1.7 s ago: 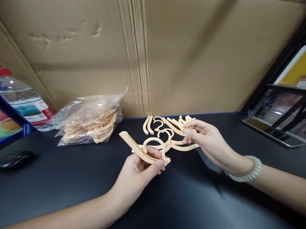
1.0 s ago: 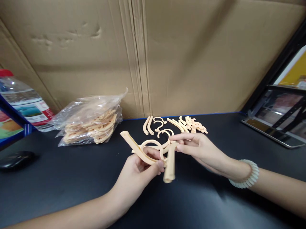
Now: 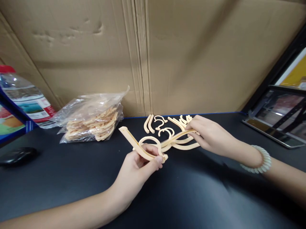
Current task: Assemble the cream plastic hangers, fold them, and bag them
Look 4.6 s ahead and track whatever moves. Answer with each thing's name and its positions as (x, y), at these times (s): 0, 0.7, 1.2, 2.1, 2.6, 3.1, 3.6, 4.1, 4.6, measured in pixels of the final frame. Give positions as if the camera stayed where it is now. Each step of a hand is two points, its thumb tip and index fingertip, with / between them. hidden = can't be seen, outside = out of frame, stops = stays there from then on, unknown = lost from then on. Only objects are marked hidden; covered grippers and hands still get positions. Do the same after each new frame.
cream hanger arm with hook: (142, 151) (143, 151) (143, 153) (147, 157) (149, 158) (147, 154) (151, 143) (154, 156) (154, 152)
cream plastic hanger arm: (177, 136) (176, 129) (174, 126) (179, 142) (175, 144) (171, 136) (190, 140) (189, 153) (187, 147)
left hand: (165, 156)/(161, 157) (167, 157)/(161, 158) (170, 161)/(164, 161) (173, 168)/(172, 169) (172, 169)/(170, 169) (171, 164)/(166, 164) (152, 146)/(151, 142) (148, 156)/(152, 156) (148, 152)/(153, 152)
right hand: (190, 132)/(188, 135) (189, 135)/(185, 132) (181, 144)/(179, 141) (172, 163)/(172, 157) (170, 169)/(174, 162) (168, 166)/(176, 159) (197, 142)/(196, 138) (198, 149)/(199, 152) (195, 143)/(196, 144)

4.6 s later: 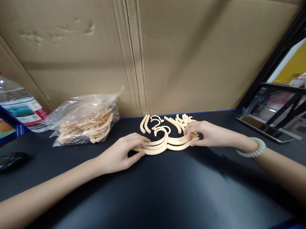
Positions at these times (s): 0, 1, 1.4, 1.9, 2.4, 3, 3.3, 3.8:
cream hanger arm with hook: (150, 152) (151, 156) (147, 158) stops
cream plastic hanger arm: (142, 124) (142, 124) (142, 124) (140, 121) (143, 124) (139, 154) (141, 160) (142, 161)
cream plastic hanger hook: (155, 117) (155, 117) (155, 117) (155, 117) (172, 110) (181, 137) (178, 138) (175, 142)
left hand: (144, 152)/(149, 152) (147, 157)/(150, 157) (139, 132)/(140, 131) (144, 124)/(142, 121) (143, 130)/(143, 129) (155, 156)/(149, 158) (156, 159)/(153, 162) (157, 162)/(154, 165)
right hand: (190, 142)/(191, 143) (189, 144)/(187, 144) (175, 124)/(172, 126) (159, 121)/(161, 122) (173, 123)/(175, 125) (172, 149)/(172, 147) (171, 157)/(172, 157) (171, 161)/(172, 160)

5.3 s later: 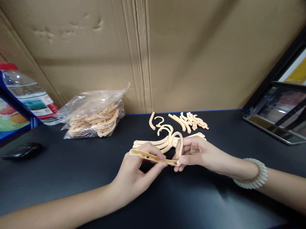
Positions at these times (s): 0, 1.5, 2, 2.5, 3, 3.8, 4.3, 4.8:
cream plastic hanger arm: (153, 158) (151, 147) (148, 144) (148, 144) (145, 144) (140, 148) (141, 155) (143, 153)
cream plastic hanger hook: (180, 143) (177, 143) (171, 139) (172, 137) (169, 138) (158, 140) (157, 157) (156, 151)
cream plastic hanger arm: (178, 120) (178, 120) (178, 120) (177, 119) (184, 109) (182, 127) (176, 136) (172, 142)
left hand: (163, 162)/(163, 162) (173, 163)/(167, 159) (171, 157)/(163, 156) (172, 156)/(163, 155) (170, 156)/(161, 156) (170, 157)/(165, 157) (173, 162)/(170, 162) (171, 164)/(169, 162)
right hand: (176, 162)/(179, 160) (172, 159)/(174, 158) (186, 128)/(182, 129) (184, 128)/(178, 131) (194, 108)/(190, 110) (175, 147)/(173, 141) (172, 155)/(167, 152) (172, 162)/(171, 161)

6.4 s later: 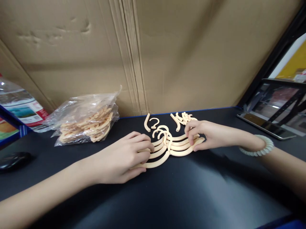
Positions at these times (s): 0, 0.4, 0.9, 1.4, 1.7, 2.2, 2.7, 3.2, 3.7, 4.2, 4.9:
cream plastic hanger arm: (152, 165) (149, 155) (147, 152) stops
cream plastic hanger hook: (167, 136) (164, 132) stops
cream plastic hanger arm: (185, 151) (182, 147) (182, 145) (183, 145) (183, 145) (183, 145) (183, 145) hidden hidden hidden hidden
cream plastic hanger arm: (146, 122) (146, 122) (146, 122) (146, 122) (146, 122) (144, 121) (140, 119) (142, 151) (135, 156) (136, 158) (133, 167)
cream plastic hanger hook: (156, 121) (156, 121) (156, 121) (156, 121) (156, 121) (154, 121) (164, 112) (179, 145) (176, 144) (173, 148) (173, 148)
left hand: (146, 165)/(146, 167) (142, 155)/(147, 156) (139, 152)/(144, 149) (134, 135)/(136, 135) (137, 124)/(138, 123) (147, 120)/(145, 118) (141, 120)/(142, 118) (151, 150)/(150, 147) (159, 162)/(152, 159) (160, 164)/(157, 162) (159, 164)/(158, 163)
right hand: (192, 148)/(194, 148) (187, 145)/(190, 146) (187, 144)/(188, 143) (191, 121)/(188, 123) (177, 119)/(175, 121) (150, 118)/(152, 116) (160, 112)/(163, 116) (179, 133)/(180, 140) (178, 137)/(177, 142) (172, 149)/(171, 145) (171, 150)/(175, 153)

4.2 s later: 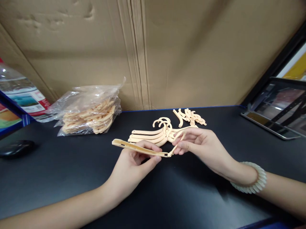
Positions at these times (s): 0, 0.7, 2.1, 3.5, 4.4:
cream plastic hanger arm: (140, 149) (136, 158) (145, 158) (147, 149) (138, 140)
cream plastic hanger hook: (179, 140) (179, 140) (178, 144) (177, 142) (185, 148)
left hand: (163, 156)/(160, 154) (162, 156)/(161, 156) (167, 164)/(166, 160) (170, 165)/(166, 159) (163, 147)/(155, 146)
right hand: (176, 143)/(175, 139) (176, 143)/(179, 146) (171, 149)/(178, 150) (172, 151)/(176, 152) (181, 123)/(178, 126)

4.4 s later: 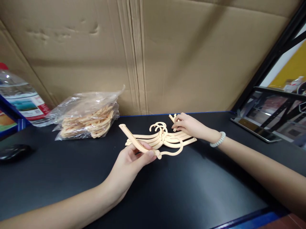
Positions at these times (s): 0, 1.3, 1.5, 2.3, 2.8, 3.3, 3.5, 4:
cream plastic hanger arm: (136, 142) (139, 145) (139, 145) (137, 151) (136, 154) (137, 154) (137, 154) (135, 147)
cream plastic hanger hook: (176, 148) (154, 136) (157, 135) (156, 145) (154, 153) (154, 153) (155, 150) (153, 135)
cream plastic hanger arm: (174, 121) (167, 119) (174, 115) (165, 136) (167, 138) (165, 143) (164, 140) (173, 139)
left hand: (158, 149)/(151, 149) (162, 157)/(156, 153) (162, 156)/(157, 154) (163, 163)/(161, 160) (164, 165)/(163, 164) (164, 165)/(161, 164) (163, 163)/(159, 163) (161, 156)/(155, 155)
right hand: (176, 128)/(173, 130) (177, 131)/(176, 127) (176, 132)/(173, 134) (163, 159)/(164, 156) (163, 158)/(164, 156) (163, 164)/(165, 160) (161, 163)/(166, 160) (165, 151)/(167, 146)

